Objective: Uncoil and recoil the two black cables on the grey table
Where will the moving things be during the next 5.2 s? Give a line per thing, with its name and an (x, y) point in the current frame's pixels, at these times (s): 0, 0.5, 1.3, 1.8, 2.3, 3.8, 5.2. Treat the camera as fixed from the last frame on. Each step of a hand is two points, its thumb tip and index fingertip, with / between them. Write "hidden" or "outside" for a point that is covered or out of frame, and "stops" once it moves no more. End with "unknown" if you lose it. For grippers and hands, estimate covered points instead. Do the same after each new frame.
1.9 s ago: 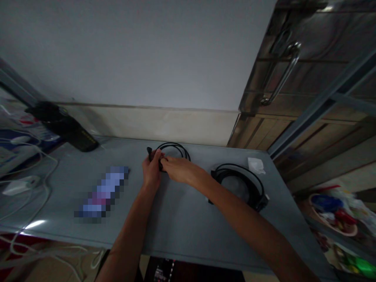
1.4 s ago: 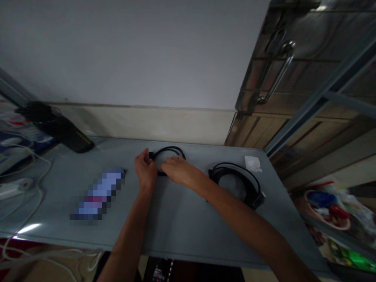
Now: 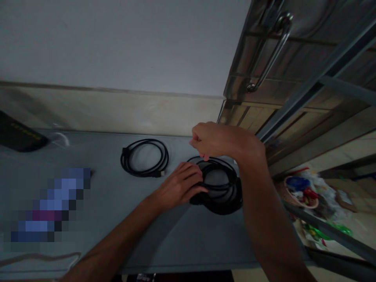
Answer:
black cable: (211, 174) (192, 165) (204, 113) (227, 109) (199, 105) (177, 118) (148, 146)
left hand: (206, 191)/(204, 186) (172, 153)/(176, 152) (175, 153)/(182, 145) (197, 189)/(189, 175) (185, 167)/(184, 163) (100, 127)/(105, 133) (119, 128)/(121, 132)
right hand: (196, 142)/(198, 149) (174, 147)/(200, 163) outside/(247, 72) unknown

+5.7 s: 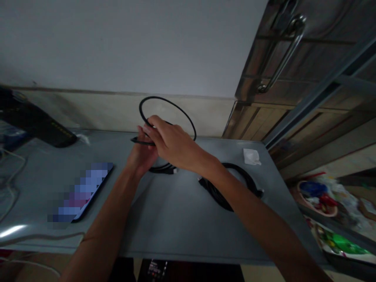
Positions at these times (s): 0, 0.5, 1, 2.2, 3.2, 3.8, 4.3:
black cable: (167, 121) (168, 137) (165, 138) (159, 148) stops
left hand: (147, 126)/(156, 127) (153, 134)/(154, 128) (141, 126)/(144, 133) (151, 143)/(140, 141) (153, 147)/(151, 144) (156, 136)/(153, 131) (223, 205)/(223, 194)
right hand: (144, 127)/(145, 133) (144, 148)/(153, 149) (146, 167)/(155, 160) (167, 162)/(165, 167) (161, 169)/(159, 167) (190, 117)/(191, 120) (200, 103)/(202, 111)

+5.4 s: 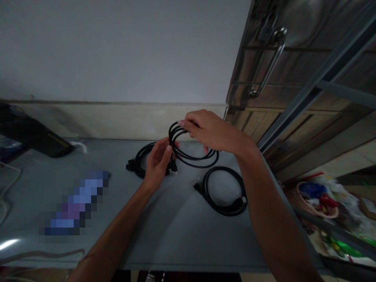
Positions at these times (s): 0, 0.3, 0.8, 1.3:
black cable: (193, 145) (180, 142) (154, 148) (155, 117)
left hand: (171, 147)/(173, 140) (162, 142)/(166, 140) (145, 137)/(153, 142) (120, 134)/(126, 138)
right hand: (177, 125)/(191, 137) (176, 125)/(181, 135) (174, 121)/(176, 130) (238, 64)/(231, 72)

